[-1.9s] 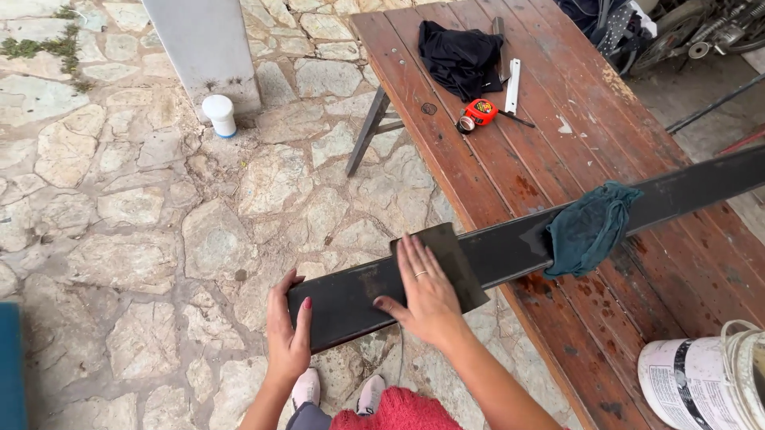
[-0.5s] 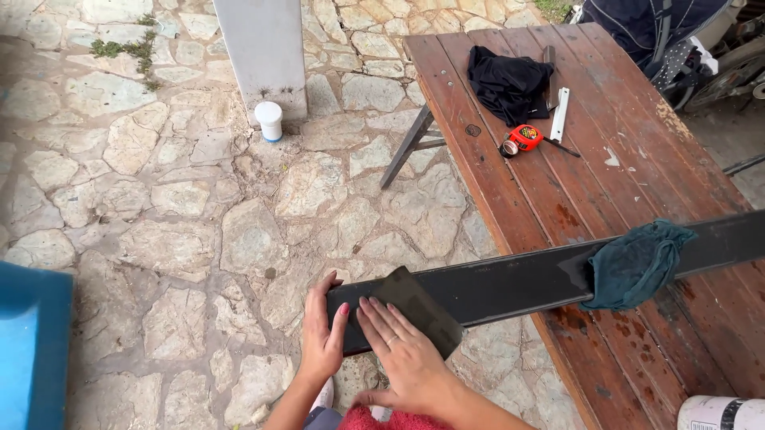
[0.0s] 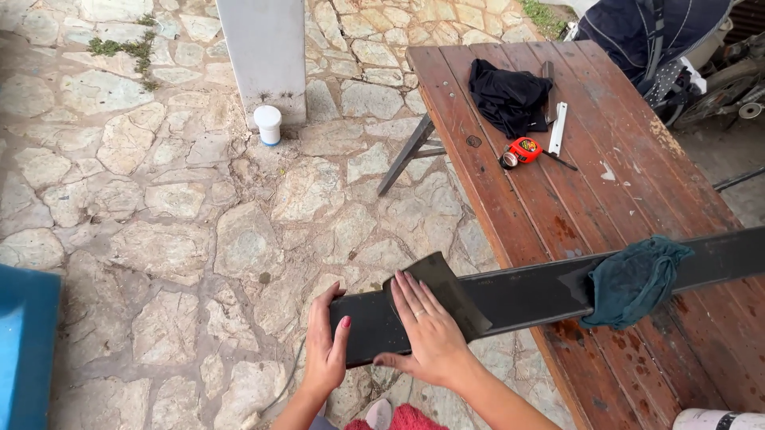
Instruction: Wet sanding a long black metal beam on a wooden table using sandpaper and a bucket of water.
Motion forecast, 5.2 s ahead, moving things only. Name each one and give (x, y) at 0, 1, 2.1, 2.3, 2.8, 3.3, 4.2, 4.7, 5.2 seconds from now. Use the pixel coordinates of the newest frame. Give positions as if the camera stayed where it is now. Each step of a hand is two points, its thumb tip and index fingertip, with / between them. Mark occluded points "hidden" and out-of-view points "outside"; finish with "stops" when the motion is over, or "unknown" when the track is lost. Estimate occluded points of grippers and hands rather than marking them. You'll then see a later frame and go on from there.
dark sandpaper sheet: (438, 303) (470, 312) (524, 318) (460, 285) (439, 306) (480, 322) (539, 299) (491, 298) (508, 324)
left hand: (344, 316)/(339, 285) (344, 314)/(340, 285) (341, 316)/(337, 285) (341, 313)/(337, 284) (343, 311)/(338, 282) (343, 316)/(334, 286) (338, 315)/(335, 286) (339, 311)/(334, 284) (342, 305)/(324, 277)
right hand: (369, 369)/(385, 284) (397, 365)/(421, 284) (487, 281)/(531, 267) (427, 262)/(475, 242) (402, 277)/(460, 247) (443, 279)/(502, 264) (496, 258)/(551, 257) (452, 272)/(508, 253) (467, 286)/(522, 262)

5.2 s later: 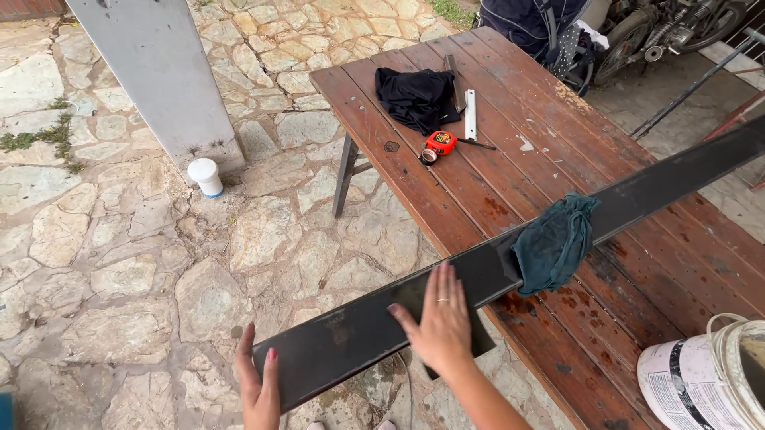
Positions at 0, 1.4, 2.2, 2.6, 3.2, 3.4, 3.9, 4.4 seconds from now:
dark sandpaper sheet: (442, 325) (403, 304) (420, 338) (415, 344) (452, 283) (432, 329) (468, 302) (423, 348)
left hand: (269, 352)/(250, 327) (261, 347)/(261, 329) (264, 348)/(263, 330) stops
right hand: (396, 297)/(443, 260) (365, 297)/(404, 248) (373, 316)/(417, 271) (369, 317)/(417, 274) (407, 261)/(459, 243) (385, 304)/(433, 267) (410, 296)/(446, 252) (378, 368)/(400, 294)

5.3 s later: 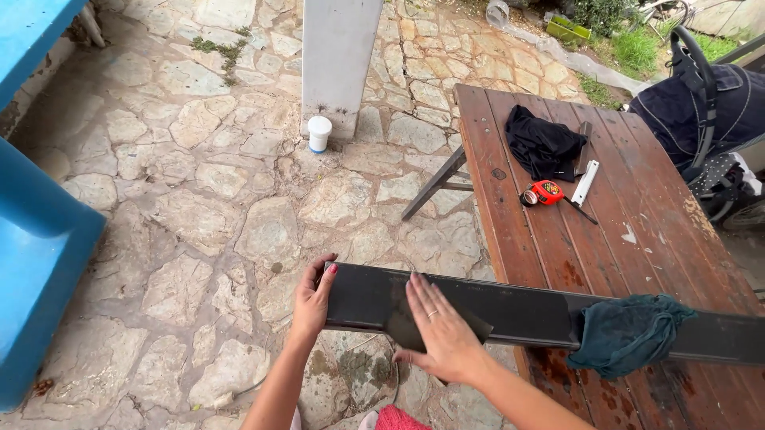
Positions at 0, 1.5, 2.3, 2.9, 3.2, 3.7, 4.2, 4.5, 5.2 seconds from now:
dark sandpaper sheet: (438, 330) (396, 332) (363, 311) (358, 331) (374, 335) (393, 327) (371, 348) (371, 349) (393, 346)
left hand: (333, 267)/(336, 257) (334, 342)/(329, 256) (332, 341)/(332, 260) (338, 332)/(329, 260) (334, 342)/(328, 260) stops
right hand: (386, 354)/(405, 281) (343, 324)/(392, 271) (306, 331)/(353, 266) (303, 356)/(348, 283) (319, 347)/(372, 283) (328, 318)/(392, 270) (303, 354)/(373, 289) (308, 353)/(376, 290) (328, 349)/(393, 290)

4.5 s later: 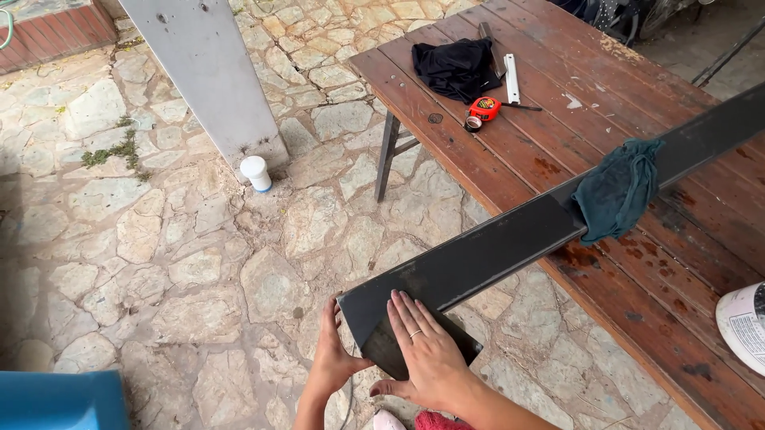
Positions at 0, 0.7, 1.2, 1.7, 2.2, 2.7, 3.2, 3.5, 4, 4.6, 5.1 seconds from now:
dark sandpaper sheet: (420, 345) (436, 330) (441, 304) (458, 294) (454, 318) (414, 311) (459, 321) (467, 305) (445, 310) (452, 305) (470, 298)
left hand: (382, 356)/(334, 290) (385, 354)/(334, 291) (385, 353)/(333, 289) (384, 360)/(337, 290) (386, 357)/(335, 292) (384, 354)/(336, 290) (387, 352)/(335, 289) (387, 352)/(333, 288) (350, 312)/(341, 290) stops
right hand: (370, 382)/(392, 296) (384, 366)/(406, 285) (389, 314)/(421, 248) (402, 333)/(422, 266) (400, 369)/(414, 290) (377, 368)/(379, 291) (401, 364)/(417, 287) (412, 346)/(426, 276) (410, 360)/(414, 286) (413, 357)/(412, 284) (424, 353)/(424, 283)

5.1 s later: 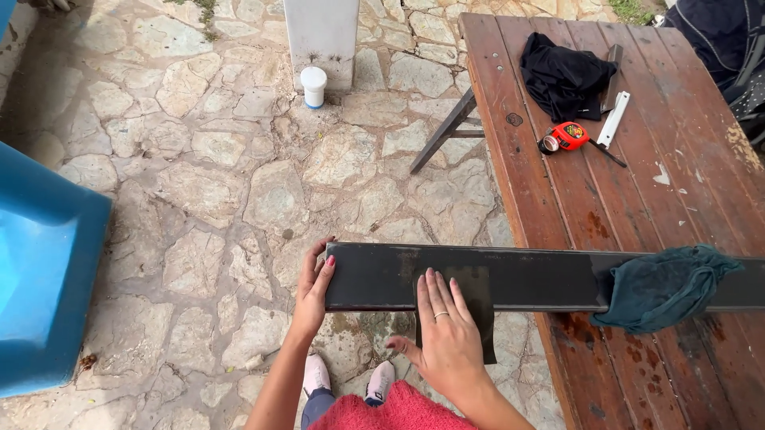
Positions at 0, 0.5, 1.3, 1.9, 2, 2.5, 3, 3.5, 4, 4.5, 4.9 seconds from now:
dark sandpaper sheet: (454, 315) (438, 311) (440, 307) (437, 303) (434, 287) (451, 309) (451, 281) (473, 303) (515, 301) (508, 300) (520, 301)
right hand: (382, 342)/(418, 276) (381, 328)/(414, 272) (379, 323)/(406, 267) (376, 315)/(404, 262) (369, 312)/(397, 259) (395, 321)/(415, 270) (393, 302)/(416, 256) (415, 316)/(436, 271) (461, 293)/(487, 253) (452, 297)/(482, 256) (457, 304)/(491, 259)

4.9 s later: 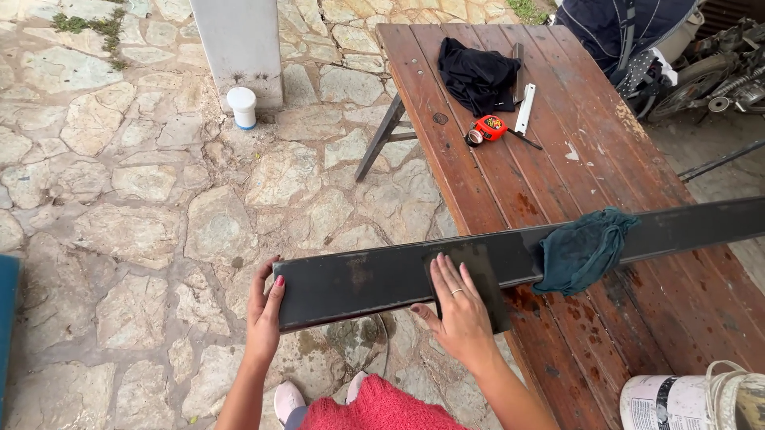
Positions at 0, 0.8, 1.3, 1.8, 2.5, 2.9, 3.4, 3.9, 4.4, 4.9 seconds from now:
dark sandpaper sheet: (466, 291) (503, 276) (494, 274) (487, 291) (420, 309) (452, 285) (331, 317) (345, 314) (349, 295) (436, 299)
left hand: (279, 283)/(278, 263) (275, 283)/(275, 266) (277, 281)/(276, 261) (276, 280)/(276, 260) (442, 336)/(417, 275) (486, 322)/(449, 254) (387, 334)/(322, 291) (406, 336)/(340, 290) (422, 314)/(344, 271) (478, 334)/(411, 274)
right hand: (411, 306)/(435, 258) (447, 269)/(472, 241) (432, 276)/(455, 243) (430, 288)/(451, 256) (594, 218)/(614, 211) (580, 213)/(604, 210) (576, 214)/(603, 209) stops

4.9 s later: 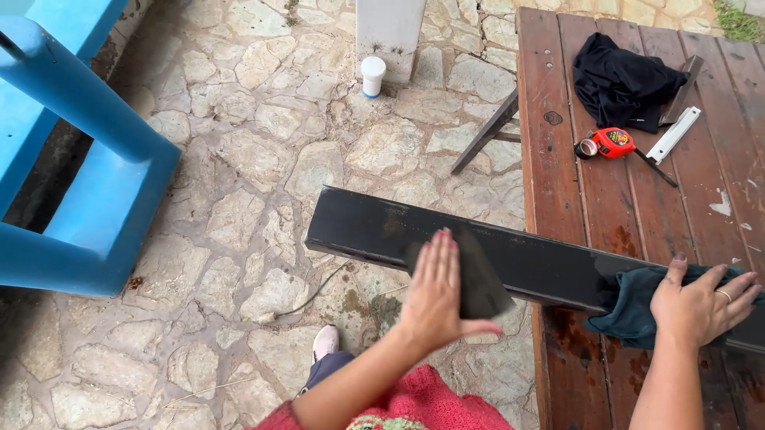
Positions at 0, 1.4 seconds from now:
dark sandpaper sheet: (460, 277) (356, 232)
left hand: (491, 330)/(443, 243) (425, 257)/(361, 203)

